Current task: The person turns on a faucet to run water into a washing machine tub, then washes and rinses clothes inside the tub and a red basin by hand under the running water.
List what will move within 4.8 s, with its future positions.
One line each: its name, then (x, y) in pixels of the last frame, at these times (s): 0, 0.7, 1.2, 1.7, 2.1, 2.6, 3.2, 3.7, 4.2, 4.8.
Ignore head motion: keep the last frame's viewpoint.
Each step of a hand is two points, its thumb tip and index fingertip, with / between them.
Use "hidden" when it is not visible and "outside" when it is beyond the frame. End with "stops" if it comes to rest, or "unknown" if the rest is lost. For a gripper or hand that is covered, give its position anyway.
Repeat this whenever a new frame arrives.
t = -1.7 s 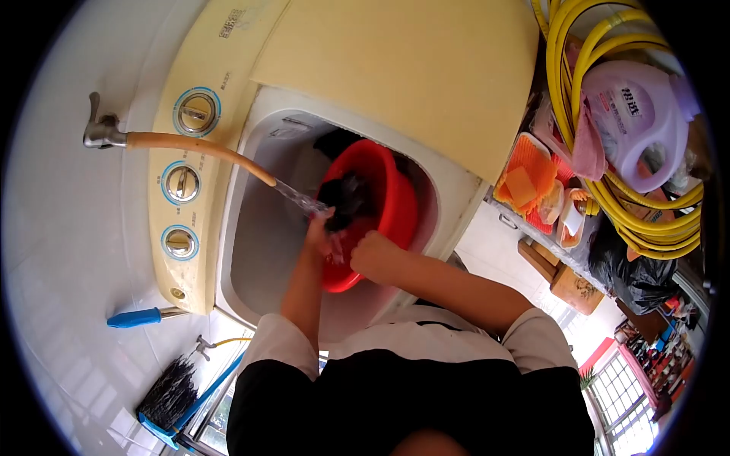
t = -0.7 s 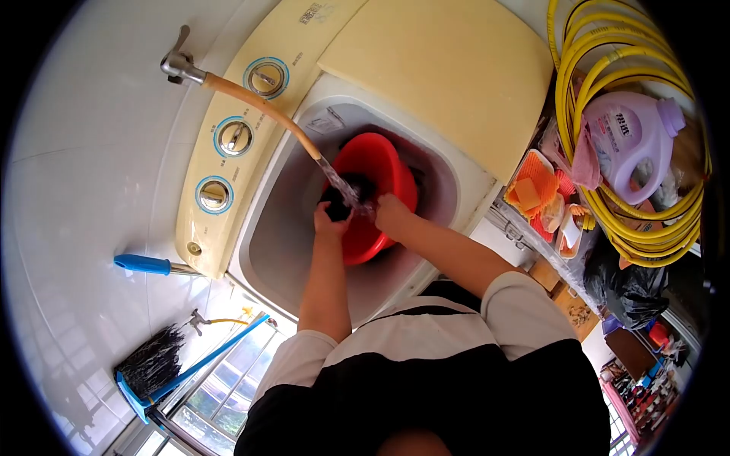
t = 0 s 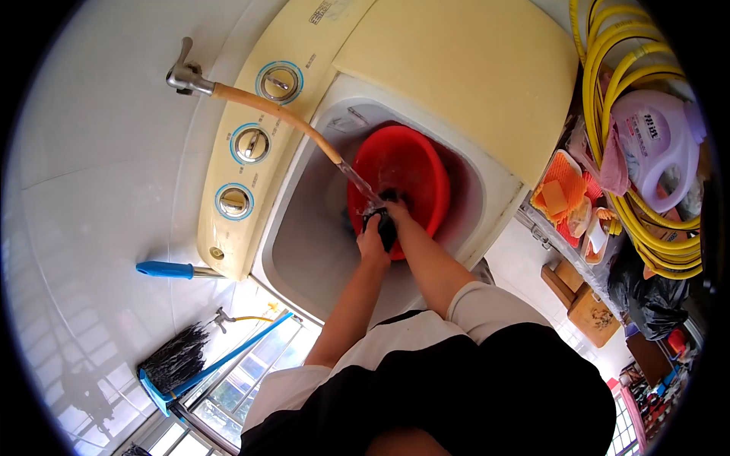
small black garment: (382, 221) (378, 202) (373, 213) (370, 201) (380, 216) (377, 214) (369, 202) (378, 205) (367, 208) (365, 216)
left hand: (376, 214)/(380, 218) (385, 201)/(367, 206) (364, 198)/(359, 197) (377, 202)/(365, 184) (391, 213)/(387, 207) (370, 200)/(363, 200) (354, 200)/(364, 193) (382, 199)/(372, 198) (379, 202)/(376, 206) (359, 195)/(354, 199)
right hand: (380, 191)/(385, 196) (382, 182)/(388, 194) (367, 201)/(386, 190) (381, 199)/(386, 196) (378, 190)/(382, 187) (387, 191)/(389, 187) (383, 184)/(384, 188) (386, 188)/(382, 187) (380, 194)/(383, 191) (368, 217)/(361, 208)

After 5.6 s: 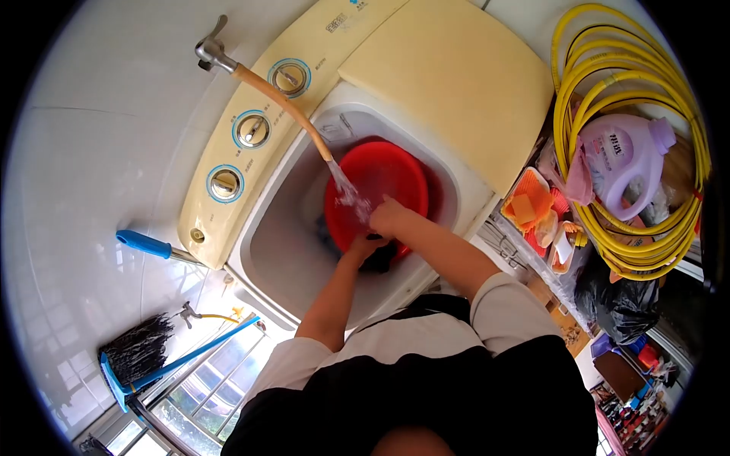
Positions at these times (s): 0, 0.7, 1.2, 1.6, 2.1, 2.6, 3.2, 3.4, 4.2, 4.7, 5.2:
red plastic basin: (376, 198) (378, 201) (362, 226) (367, 237) (325, 230) (403, 28) (452, 58) stops
small black garment: (378, 253) (372, 256) (297, 251) (288, 250) (302, 250) (315, 250) (333, 227) (331, 218) (356, 232) (348, 228) (347, 220)
left hand: (389, 241)/(383, 233) (369, 246)/(367, 246) (293, 243)/(289, 243) (279, 241)/(277, 241) (294, 234)/(295, 229) (304, 236)/(307, 235) (311, 218)/(318, 215) (306, 224)/(320, 214) (362, 224)/(350, 228) (335, 203)/(329, 204) (326, 225)/(314, 212)
right hand: (388, 231)/(385, 228) (411, 226)/(409, 218) (369, 237)/(361, 235) (362, 237)/(370, 212) (304, 218)/(304, 181) (622, 268)/(662, 102) (425, 149)/(426, 129) (353, 206)/(358, 193) (353, 203)/(345, 210) (354, 202)/(346, 205) (370, 207)/(378, 202)

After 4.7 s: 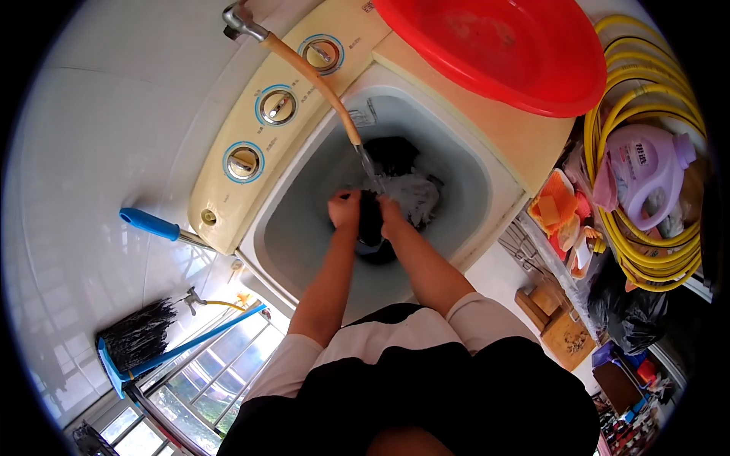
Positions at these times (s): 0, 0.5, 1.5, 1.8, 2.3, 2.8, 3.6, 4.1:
small black garment: (368, 218) (366, 209) (377, 221) (372, 211) (377, 215) (380, 212) (375, 212) (357, 205)
left hand: (357, 191)/(350, 192) (344, 214)/(332, 199) (393, 222)/(388, 219) (379, 210)/(372, 208) (381, 226)/(384, 210) (397, 209)/(391, 205) (360, 212)/(363, 212) (357, 209)/(358, 206)
right hand: (376, 192)/(368, 194) (392, 197)/(400, 193) (385, 190)/(383, 194) (390, 195)/(383, 198) (395, 184)/(390, 190) (392, 190)/(382, 194) (396, 196)/(390, 196) (375, 216)/(379, 212)

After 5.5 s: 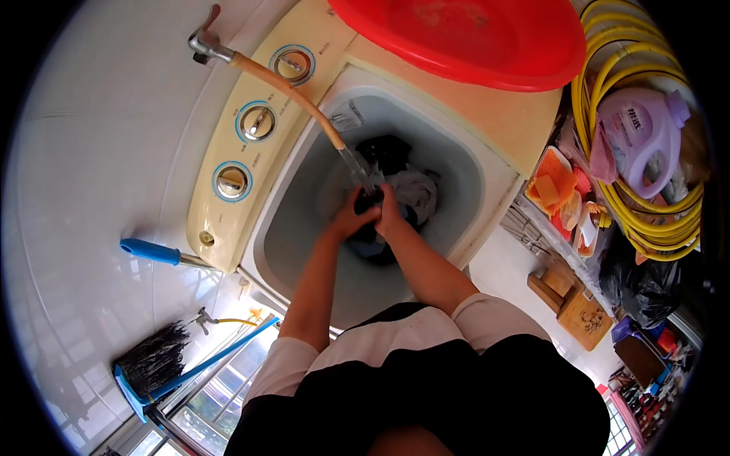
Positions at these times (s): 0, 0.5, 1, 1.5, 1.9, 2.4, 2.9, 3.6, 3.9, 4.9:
small black garment: (367, 206) (373, 218) (377, 216) (373, 209) (352, 195) (360, 218) (362, 215) (370, 219) (366, 226) (381, 219)
left hand: (375, 210)/(362, 187) (384, 229)/(368, 201) (378, 201)/(371, 201) (358, 200)/(357, 196) (327, 186)/(325, 179) (343, 194)/(368, 197) (358, 213)/(357, 200) (367, 206)/(357, 206) (365, 209)/(357, 189) (383, 206)/(378, 205)
right hand: (382, 182)/(369, 187) (377, 195)/(370, 199) (385, 195)/(379, 197) (400, 189)/(402, 181) (364, 207)/(374, 200) (358, 217)/(357, 220) (376, 201)/(380, 202) (380, 197)/(374, 201) (375, 197)/(372, 201) (383, 197)/(375, 199)

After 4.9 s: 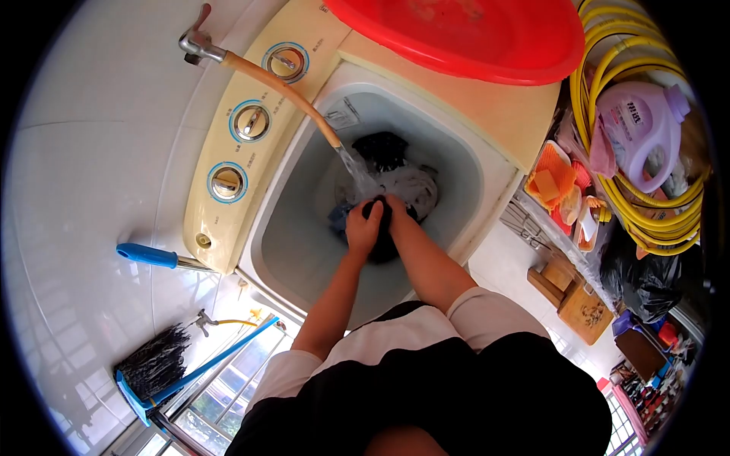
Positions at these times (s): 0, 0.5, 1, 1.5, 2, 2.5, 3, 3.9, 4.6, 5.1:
small black garment: (379, 217) (377, 202) (353, 191) (345, 217) (362, 217) (377, 216) (370, 204) (358, 208) (376, 213) (377, 223)
left hand: (381, 204)/(375, 203) (364, 211)/(360, 204) (339, 181)/(340, 171) (331, 204)/(347, 198) (358, 214)/(362, 197) (387, 219)/(377, 217) (353, 199)/(347, 194) (346, 208)/(351, 216) (367, 207)/(366, 203) (368, 206)/(370, 210)
right hand: (380, 194)/(372, 196) (399, 181)/(394, 182) (359, 196)/(364, 196) (348, 231)/(349, 226) (370, 193)/(377, 189) (377, 187)/(370, 193) (391, 184)/(413, 189) (363, 208)/(365, 206) (383, 181)/(387, 200) (378, 197)/(375, 203)

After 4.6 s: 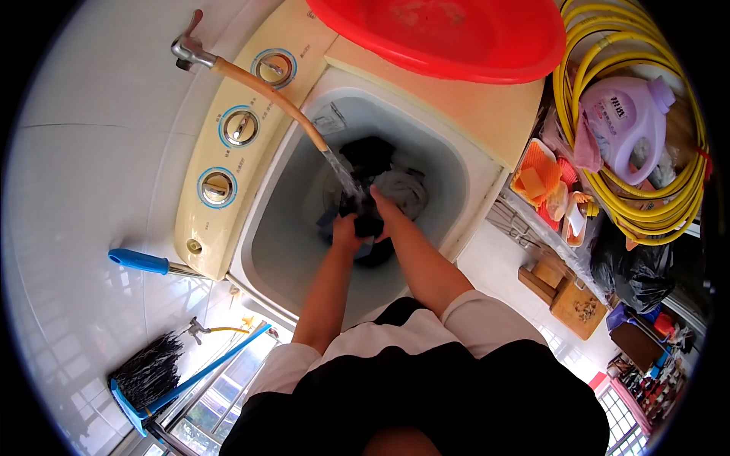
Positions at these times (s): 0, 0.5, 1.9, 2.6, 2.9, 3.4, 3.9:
small black garment: (364, 217) (366, 226) (342, 253) (452, 19) stops
left hand: (356, 211)/(355, 207) (356, 209)/(359, 213) (307, 246)/(319, 234) outside (282, 239)/(275, 229) (330, 249)/(333, 239) (340, 172)/(342, 172)
right hand: (370, 184)/(375, 204) (366, 200)/(363, 206) (329, 227)/(328, 226) (394, 228)/(383, 212) (427, 216)/(418, 206) (421, 217)/(417, 213) (421, 210)/(423, 208)

